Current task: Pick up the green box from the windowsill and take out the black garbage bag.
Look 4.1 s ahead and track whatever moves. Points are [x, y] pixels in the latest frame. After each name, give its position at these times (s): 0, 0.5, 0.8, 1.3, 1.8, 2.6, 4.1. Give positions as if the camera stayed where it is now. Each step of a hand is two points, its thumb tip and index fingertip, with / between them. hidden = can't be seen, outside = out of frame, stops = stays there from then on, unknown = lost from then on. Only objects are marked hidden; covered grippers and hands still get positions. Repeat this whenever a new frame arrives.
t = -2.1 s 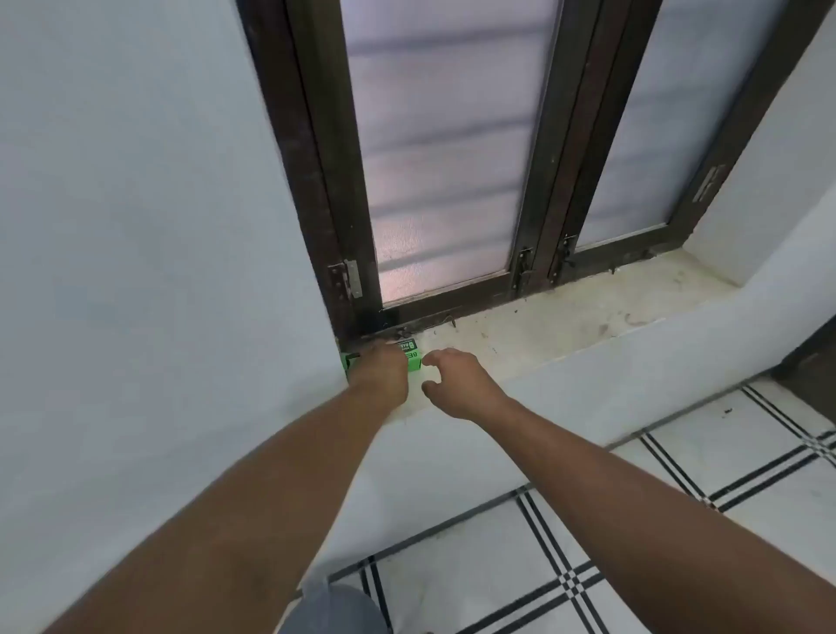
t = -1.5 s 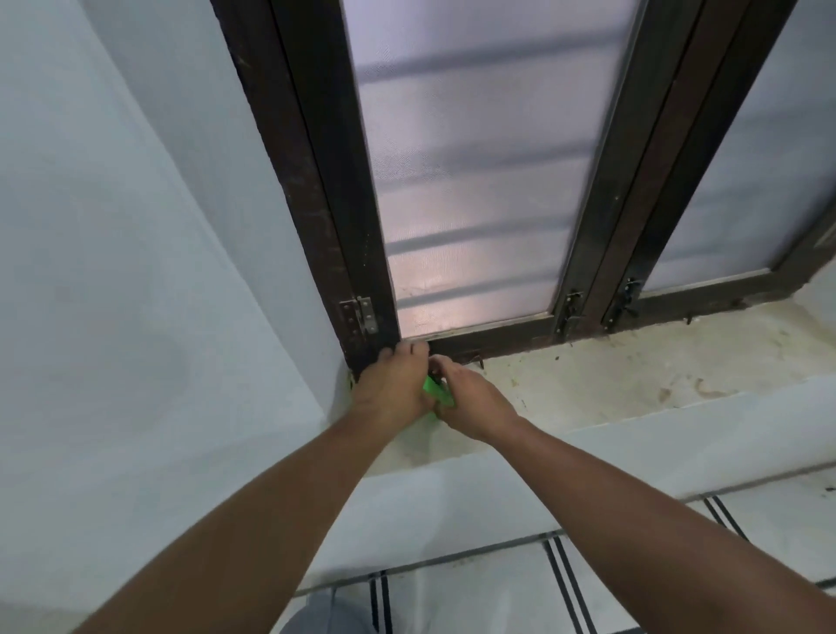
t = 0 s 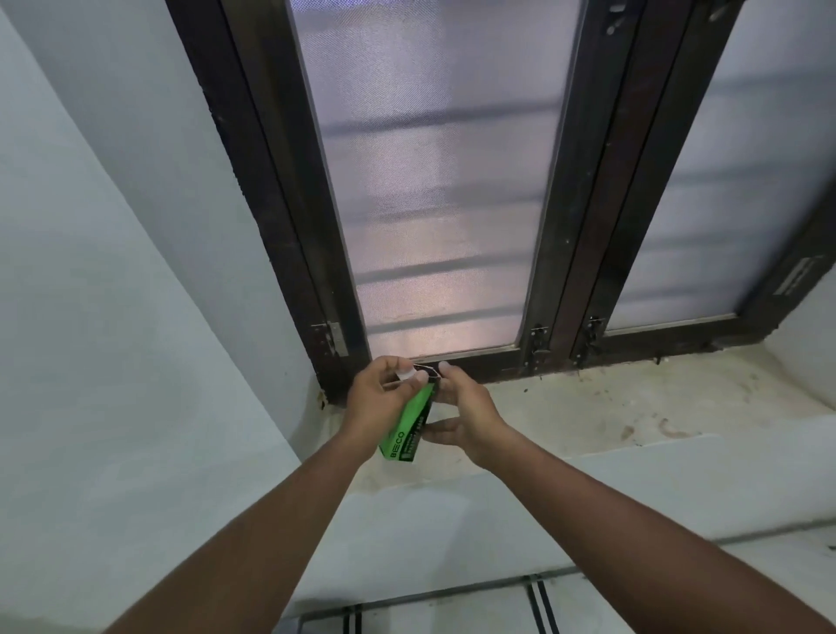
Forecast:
green garbage bag box: [408, 418] [402, 384] [397, 370] [391, 346] [373, 413] stops
roll of black garbage bags: hidden hidden hidden [454, 376] [449, 389] [415, 411] [419, 411]
black garbage bag: hidden hidden hidden hidden hidden [456, 403] [467, 415]
left hand: [425, 374]/[415, 367] [436, 396]/[423, 355] [441, 388]/[448, 346] [413, 363]/[431, 345] [420, 388]/[412, 383] [444, 406]/[437, 405] [437, 402]/[435, 398]
right hand: [439, 370]/[424, 384] [432, 393]/[425, 394] [456, 374]/[450, 374] [467, 366]/[459, 375] [464, 386]/[456, 388] [475, 401]/[454, 390] [491, 411]/[463, 391]

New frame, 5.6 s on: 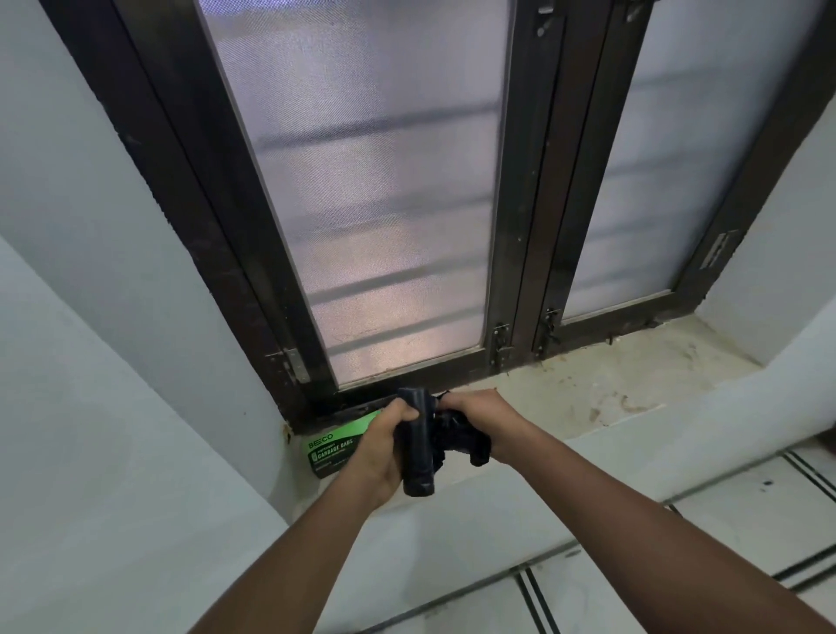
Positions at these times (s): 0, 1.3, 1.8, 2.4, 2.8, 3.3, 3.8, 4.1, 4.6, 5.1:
green garbage bag box: [346, 443] [346, 443] [346, 443] [346, 443] [346, 443] [346, 443] [356, 440] [362, 415] [416, 403] [424, 400]
roll of black garbage bags: [415, 442] [395, 419] [406, 411] [415, 416] [422, 414] [429, 392] [451, 411] [456, 406] [466, 405] [447, 366]
black garbage bag: [460, 434] [462, 411] [473, 408] [470, 393] [473, 432] [479, 448] stops
left hand: [419, 415]/[433, 413] [367, 406]/[382, 409] [395, 384]/[395, 389] [411, 418]/[402, 396] [421, 418]/[410, 398] [433, 390]/[425, 370] [395, 414]/[385, 422] [387, 397]/[377, 408] [422, 398]/[416, 386] [441, 386]/[421, 384]
right hand: [436, 410]/[439, 417] [460, 407]/[451, 402] [475, 412]/[469, 396] [480, 368]/[479, 361] [483, 417]/[475, 417] [426, 413]/[417, 383] [437, 401]/[444, 389] [438, 389]/[445, 396] [455, 393]/[451, 408] [428, 365]/[423, 350]

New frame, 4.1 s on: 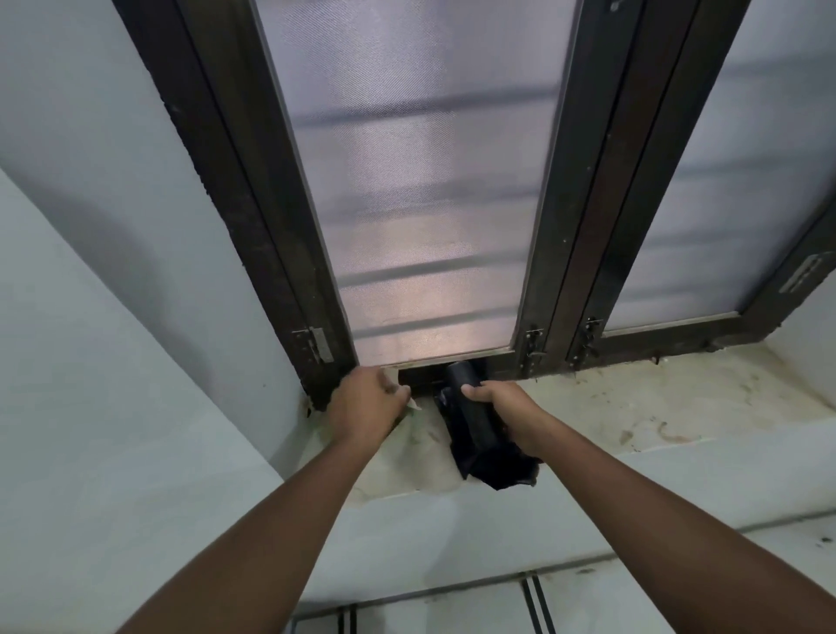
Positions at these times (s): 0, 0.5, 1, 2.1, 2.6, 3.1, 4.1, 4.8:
green garbage bag box: [376, 403] [430, 399] [438, 398] [444, 405] [440, 401] [435, 398] [432, 395] [425, 397]
roll of black garbage bags: [474, 407] [484, 407] [467, 366] [466, 382] [473, 379] [451, 384] hidden hidden
left hand: [405, 388]/[394, 397] [439, 393]/[434, 381] [459, 384]/[440, 380] [463, 423]/[449, 382] [453, 416]/[456, 384] [448, 416]/[442, 376] [451, 417]/[435, 381] [424, 415]/[430, 377]
right hand: [457, 386]/[465, 395] [474, 394]/[468, 408] [448, 362]/[445, 346] [441, 367]/[444, 365] [451, 362]/[453, 366] [462, 394]/[468, 380] [458, 384]/[449, 374] [422, 381]/[436, 374]

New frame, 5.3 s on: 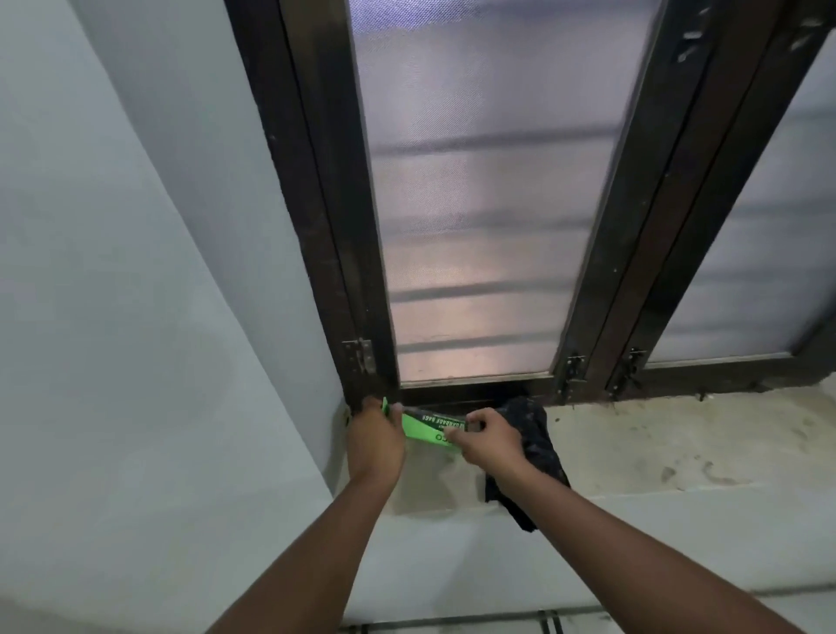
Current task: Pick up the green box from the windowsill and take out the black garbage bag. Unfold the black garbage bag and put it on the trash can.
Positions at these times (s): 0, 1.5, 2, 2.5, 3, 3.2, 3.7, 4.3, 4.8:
green garbage bag box: [428, 425] [387, 452] stops
black garbage bag: [528, 460] [532, 492] outside outside hidden hidden hidden hidden hidden
left hand: [395, 402]/[383, 409] [511, 456]/[499, 490] [458, 579]/[463, 533] outside outside outside outside outside outside
right hand: [442, 430]/[462, 423] [522, 464]/[517, 475] [453, 611]/[482, 546] outside outside outside outside outside outside

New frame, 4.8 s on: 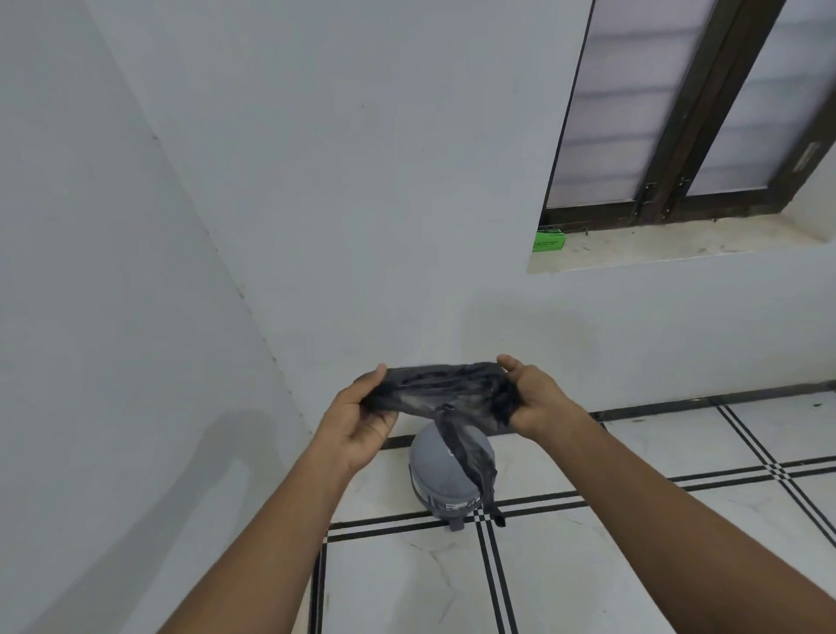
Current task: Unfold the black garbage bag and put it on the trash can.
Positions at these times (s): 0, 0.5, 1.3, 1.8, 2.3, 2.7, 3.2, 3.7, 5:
black garbage bag: [444, 399] [467, 376] [448, 317] [446, 352] [431, 462] [404, 457] [405, 421] [412, 370] [451, 457]
left hand: [391, 369]/[393, 373] [429, 394]/[433, 380] [402, 365]/[391, 330] [397, 379]/[387, 327] [372, 439]/[370, 414] [339, 442]/[347, 410] [353, 424]/[351, 397] [381, 398]/[374, 370] [421, 461]/[423, 451]
right hand: [499, 377]/[491, 363] [511, 389]/[514, 359] [487, 359]/[484, 318] [485, 375]/[496, 370] [472, 397]/[492, 412] [477, 455]/[467, 430] [454, 393]/[452, 398] [444, 375]/[452, 357] [466, 441]/[475, 453]

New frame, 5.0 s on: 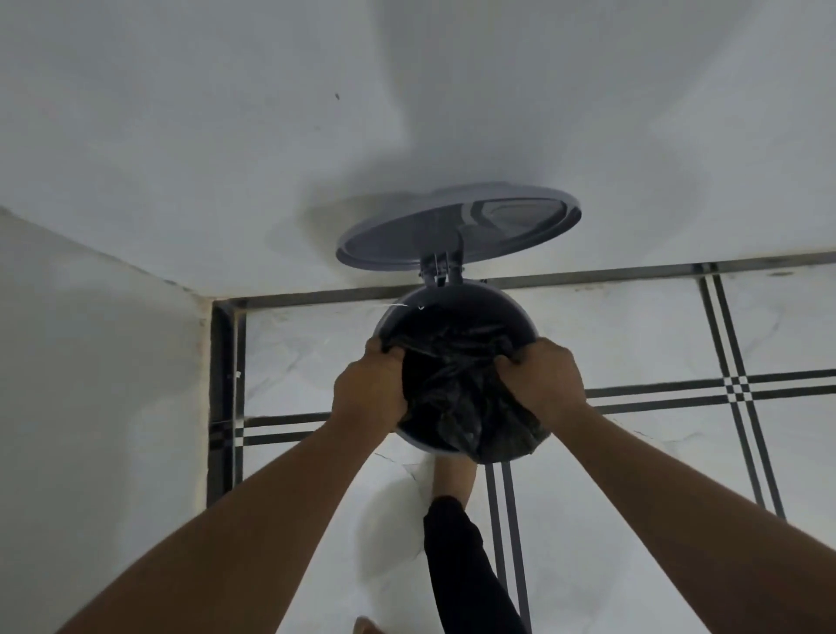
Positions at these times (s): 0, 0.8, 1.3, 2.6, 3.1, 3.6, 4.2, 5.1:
black garbage bag: [460, 386] [453, 335] [455, 345] [444, 392] [445, 405] [447, 381] [453, 364] [456, 363]
left hand: [391, 394]/[397, 364] [368, 328]/[386, 274] [359, 346]/[368, 333] [381, 399]/[376, 416] [380, 448]/[357, 399] [384, 327]/[369, 312] [392, 292]/[391, 297] [368, 313]/[377, 314]
right hand: [500, 354]/[516, 379] [529, 297]/[517, 269] [544, 338]/[519, 328] [544, 407]/[547, 413] [536, 435]/[544, 407] [537, 346]/[550, 334] [521, 297]/[524, 302] [533, 306]/[523, 297]

